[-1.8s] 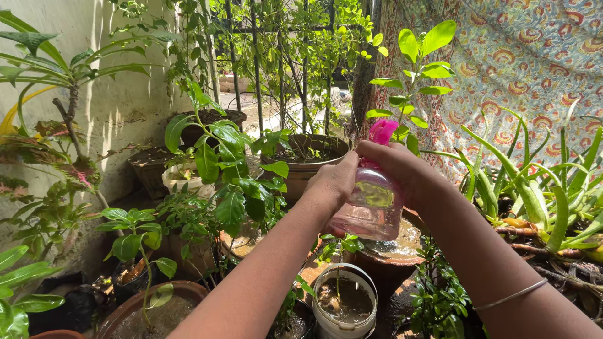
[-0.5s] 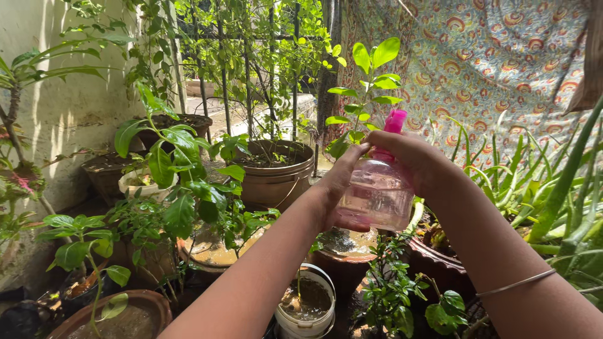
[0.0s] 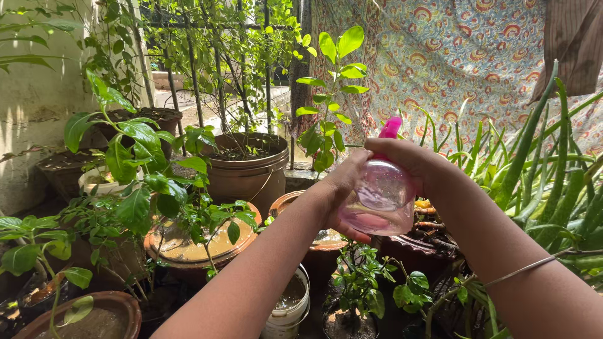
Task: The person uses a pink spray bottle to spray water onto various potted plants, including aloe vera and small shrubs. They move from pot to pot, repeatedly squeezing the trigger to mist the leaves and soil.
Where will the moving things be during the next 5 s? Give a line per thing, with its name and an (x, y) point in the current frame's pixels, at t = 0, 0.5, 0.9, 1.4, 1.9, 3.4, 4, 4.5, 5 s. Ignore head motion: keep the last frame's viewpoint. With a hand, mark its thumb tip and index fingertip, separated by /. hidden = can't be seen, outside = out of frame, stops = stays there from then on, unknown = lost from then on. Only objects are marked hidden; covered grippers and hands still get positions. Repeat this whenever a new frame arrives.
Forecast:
pink spray bottle: (381, 186) (409, 197) (404, 203) (398, 208) (427, 188) (437, 196) (404, 209) (406, 207) (375, 220)
left hand: (373, 146)/(396, 192) (404, 157)/(426, 202) (395, 164)/(418, 204) (394, 171)/(409, 209) (431, 162)/(417, 184) (437, 168)/(429, 186) (400, 184)/(391, 201) (407, 176)/(396, 195) (377, 189)/(381, 214)
right hand: (367, 142)/(363, 154) (393, 152)/(387, 165) (382, 160)/(379, 173) (376, 170)/(376, 182) (415, 150)/(410, 154) (426, 158)/(424, 165) (391, 174)/(389, 180) (394, 170)/(391, 177) (357, 172)/(361, 178)

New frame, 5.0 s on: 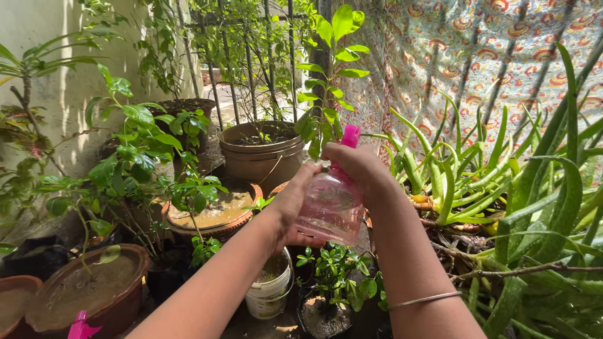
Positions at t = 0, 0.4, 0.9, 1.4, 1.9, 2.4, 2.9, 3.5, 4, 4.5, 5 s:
pink spray bottle: (333, 195) (301, 208) (301, 230) (320, 243) (325, 240) (277, 237) (207, 213) (153, 213) (173, 211) (206, 210) (196, 207)
left hand: (318, 161)/(339, 190) (284, 177)/(311, 206) (274, 205)/(302, 223) (297, 213)/(317, 231) (301, 210)/(319, 230) (254, 206)/(270, 226) (176, 191)/(196, 214) (113, 190)/(138, 210) (138, 189)/(157, 211) (171, 190)/(192, 210) (161, 184)/(186, 200)
right hand: (324, 148)/(330, 155) (292, 163)/(297, 167) (291, 186)/(299, 193) (312, 196)/(319, 205) (314, 195)/(320, 201) (269, 192)/(275, 197) (191, 170)/(198, 174) (132, 169)/(141, 172) (156, 168)/(161, 171) (189, 168)/(195, 168) (180, 165)/(188, 166)

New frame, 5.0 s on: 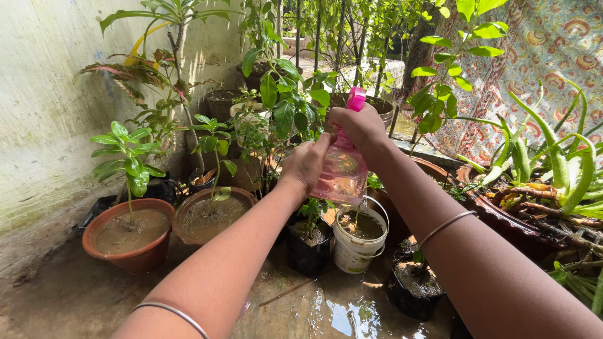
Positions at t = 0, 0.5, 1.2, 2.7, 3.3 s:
pink spray bottle: (343, 158) (307, 155) (283, 158) (280, 145) (305, 152)
left hand: (326, 132)/(329, 152) (290, 131)/(292, 150) (265, 135)/(264, 161) (252, 120)/(265, 131) (282, 128)/(296, 141)
right hand: (334, 118)/(338, 121) (298, 115)/(303, 118) (270, 118)/(274, 121) (256, 114)/(272, 101) (288, 122)/(299, 112)

